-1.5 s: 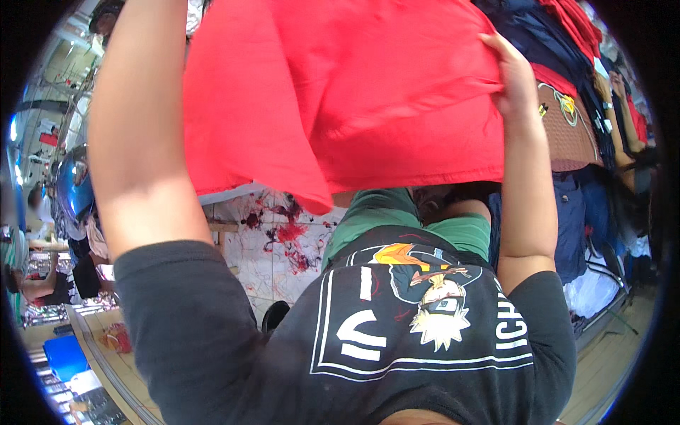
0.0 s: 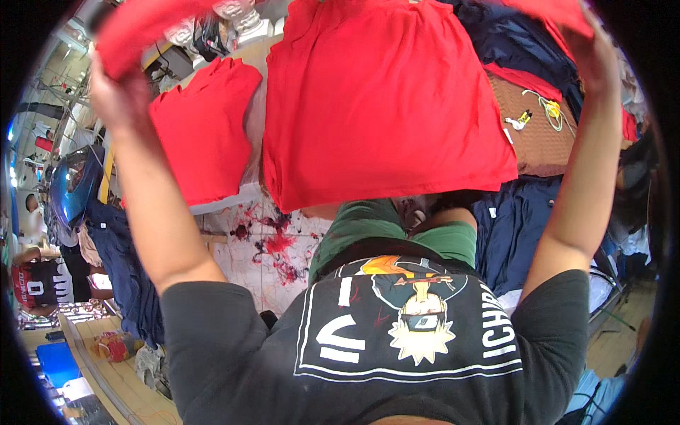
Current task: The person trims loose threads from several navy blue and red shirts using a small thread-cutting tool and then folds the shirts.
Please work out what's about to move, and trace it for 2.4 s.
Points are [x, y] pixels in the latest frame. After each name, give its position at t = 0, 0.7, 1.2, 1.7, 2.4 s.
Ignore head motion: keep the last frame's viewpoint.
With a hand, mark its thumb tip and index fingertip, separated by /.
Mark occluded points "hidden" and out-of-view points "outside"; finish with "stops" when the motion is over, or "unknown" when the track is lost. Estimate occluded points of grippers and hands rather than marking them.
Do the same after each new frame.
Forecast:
red shirt: [143, 23] [366, 117] [351, 113] stops
red shirt: [202, 130] [202, 130] [184, 126] [306, 66] [361, 96]
left hand: [96, 53]/[114, 30] [240, 172]/[224, 164] [140, 118]/[145, 114] unknown

